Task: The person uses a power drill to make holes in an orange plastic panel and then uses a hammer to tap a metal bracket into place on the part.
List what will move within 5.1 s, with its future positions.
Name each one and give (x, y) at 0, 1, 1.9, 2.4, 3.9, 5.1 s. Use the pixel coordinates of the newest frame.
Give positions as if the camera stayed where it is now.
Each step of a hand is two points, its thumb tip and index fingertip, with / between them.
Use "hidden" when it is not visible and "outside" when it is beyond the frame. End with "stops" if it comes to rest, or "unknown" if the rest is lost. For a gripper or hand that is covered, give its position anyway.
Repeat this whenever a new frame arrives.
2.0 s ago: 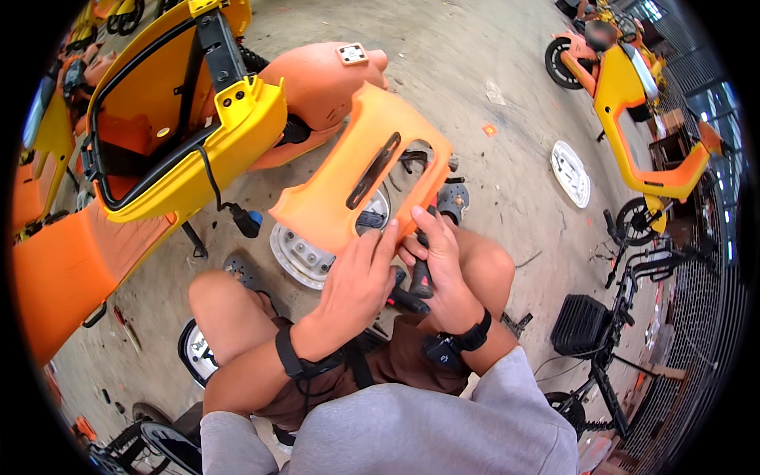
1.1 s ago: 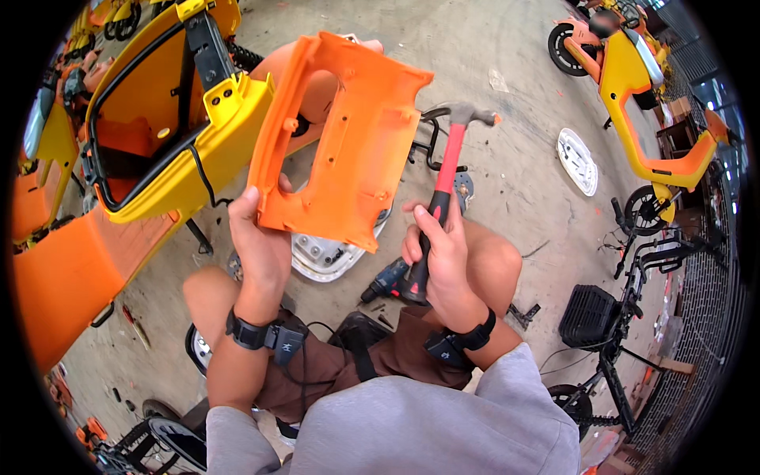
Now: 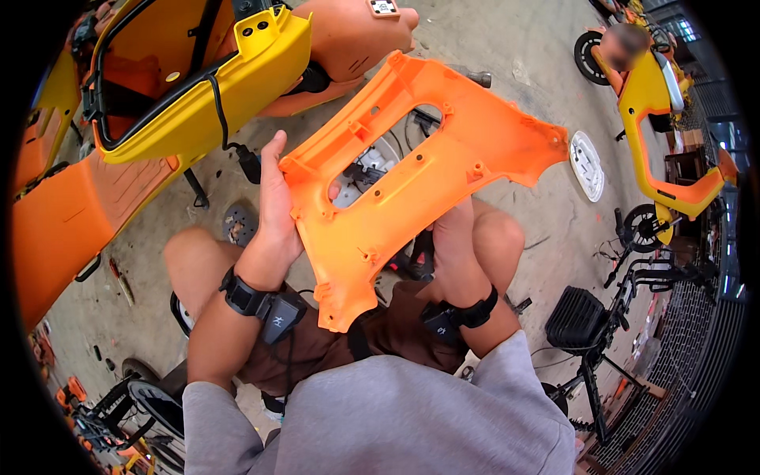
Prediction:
orange plastic panel: (404, 184) (414, 192) (419, 190) (358, 159) (358, 132) (342, 134)
red-handled claw hammer: (425, 243) (444, 128) (479, 82) (501, 155) (447, 157) (400, 171)
left hand: (278, 132)/(339, 147) (321, 159)/(342, 146) (334, 245)/(370, 169) (301, 232)/(309, 161) (332, 198)/(326, 183) (326, 195)/(322, 182)
right hand: (418, 182)/(417, 176) (435, 219)/(444, 202) (437, 182)/(433, 172) (493, 178)/(487, 163) (425, 211)/(445, 168) (402, 217)/(408, 178)

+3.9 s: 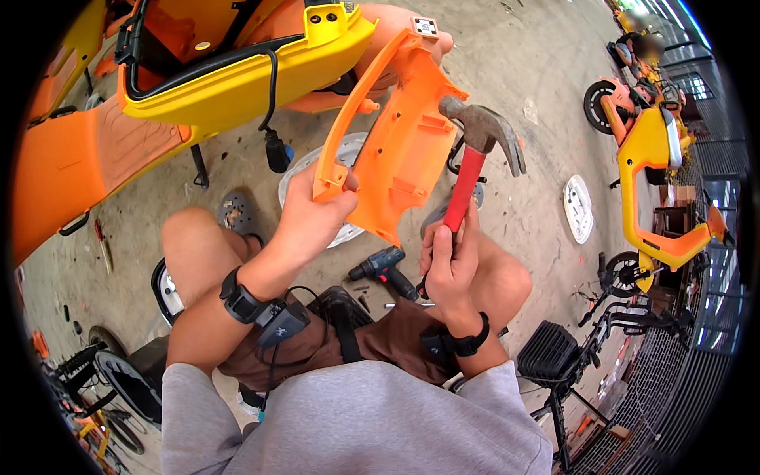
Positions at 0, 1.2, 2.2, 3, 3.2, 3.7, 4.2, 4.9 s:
orange plastic panel: (389, 142) (373, 140) (393, 125) (392, 131) (390, 128) (396, 138) (395, 131) (369, 143)
red-handled claw hammer: (465, 180) (418, 186) (490, 214) (460, 208) (457, 213) (452, 215) (446, 219) (436, 184)
left hand: (352, 200)/(350, 185) (346, 197)/(345, 183) (340, 197)/(349, 166) (337, 199)/(345, 185) (334, 197)/(341, 183) (339, 203)/(349, 187) (332, 207)/(347, 171) (339, 200)/(349, 159)
right hand: (438, 228)/(461, 190) (415, 230)/(425, 194) (448, 260)/(483, 221) (436, 253)/(450, 212) (435, 257)/(444, 217) (430, 254)/(431, 244) (415, 246)/(452, 218) (425, 227)/(446, 199)

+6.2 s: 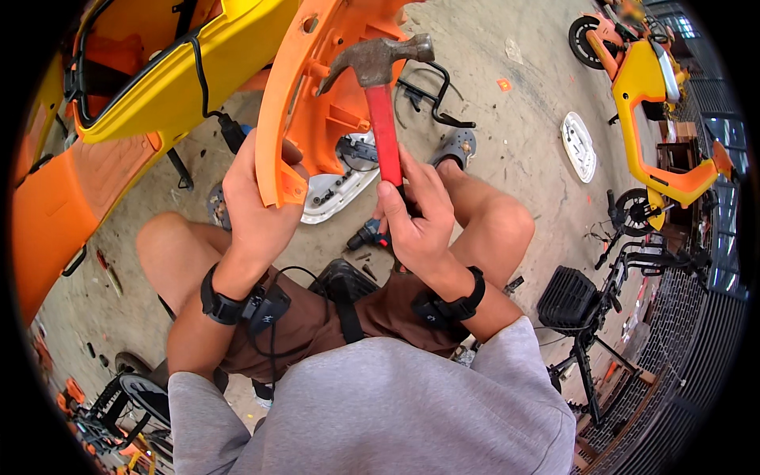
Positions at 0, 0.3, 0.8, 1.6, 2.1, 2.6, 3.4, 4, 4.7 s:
orange plastic panel: (321, 101) (319, 99) (317, 98) (326, 92) (402, 102) (431, 107) (409, 109) (356, 102) (365, 111)
red-handled claw hammer: (384, 128) (374, 136) (377, 133) (395, 136) (409, 176) (415, 220) (420, 188) (436, 143) (470, 139)
left hand: (293, 172)/(292, 145) (293, 170)/(293, 145) (294, 165)/(292, 147) (300, 166)/(300, 148) (338, 178)/(318, 149) (350, 186)/(335, 158) (353, 185)/(337, 154) (303, 148)/(310, 137) (296, 146)/(299, 124)
right hand: (378, 190)/(394, 151) (374, 195)/(393, 153) (376, 192)/(395, 148) (381, 191)/(403, 145) (383, 198)/(409, 148) (384, 204)/(407, 170) (396, 199)/(416, 167) (412, 181)/(430, 149) (439, 157)/(458, 142)

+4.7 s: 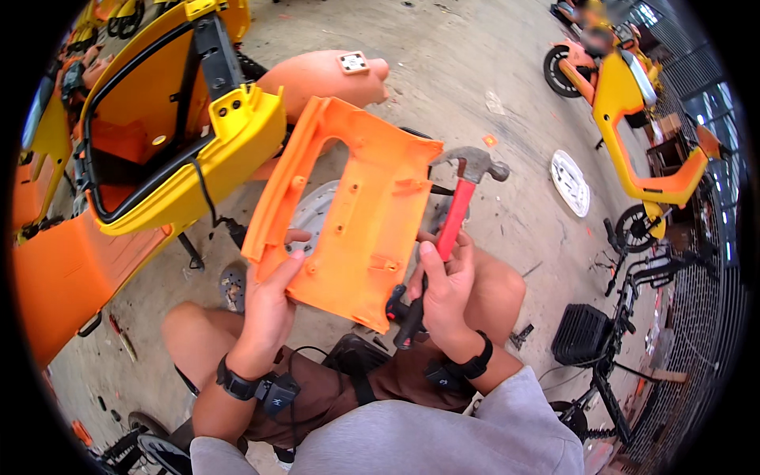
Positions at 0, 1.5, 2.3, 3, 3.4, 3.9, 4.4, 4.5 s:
orange plastic panel: (354, 214) (340, 242) (310, 246) (315, 240) (321, 252) (329, 249) (319, 231) (313, 227)
red-handled claw hammer: (452, 223) (448, 230) (380, 256) (358, 252) (361, 259) (372, 246) (377, 241) (378, 233)
left hand: (297, 252)/(298, 230) (300, 247)/(306, 249) (292, 262)/(287, 253) (296, 269)/(290, 254) (289, 263)/(292, 247) (291, 242)/(295, 221) (290, 231)/(295, 211) (290, 233)/(295, 209)
right hand: (425, 245)/(442, 226) (419, 255)/(440, 232) (372, 290)/(380, 253) (353, 292)/(363, 256) (362, 294)/(370, 252) (371, 282)/(378, 240) (371, 274)/(379, 234) (367, 275)/(376, 233)

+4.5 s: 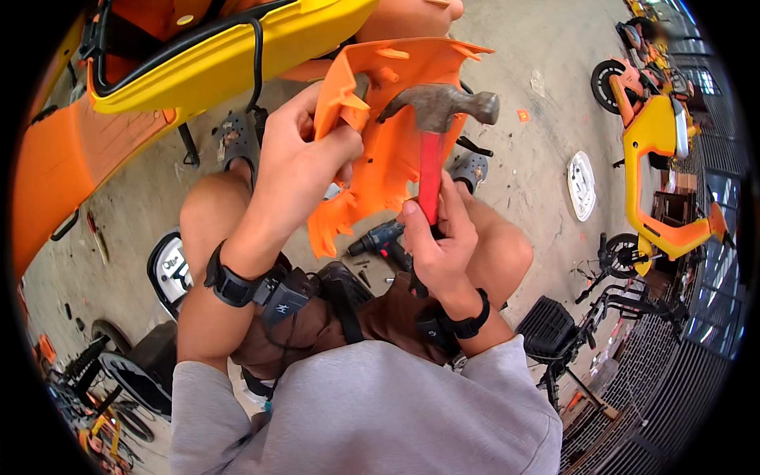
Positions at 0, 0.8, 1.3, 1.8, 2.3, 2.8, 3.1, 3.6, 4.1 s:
orange plastic panel: (380, 142) (366, 144) (371, 142) (366, 134) (353, 116) (344, 109) (343, 107) (347, 106) (377, 117)
red-handled claw hammer: (430, 170) (410, 179) (402, 179) (408, 180) (407, 182) (405, 186) (404, 185) (415, 197) (423, 191)
left hand: (351, 142)/(362, 116) (333, 173)/(330, 146) (335, 175)/(333, 149) (322, 163)/(322, 133) (305, 153)/(306, 126) (292, 152)/(294, 124) (290, 151)/(292, 124) (294, 152)/(295, 124) (322, 179)/(323, 148)
right hand: (407, 210)/(427, 169) (395, 217)/(411, 175) (386, 219)/(405, 178) (391, 222)/(409, 178) (390, 223)/(407, 180) (387, 226)/(404, 183) (387, 225)/(404, 183) (392, 232)/(415, 189) (398, 226)/(422, 183)

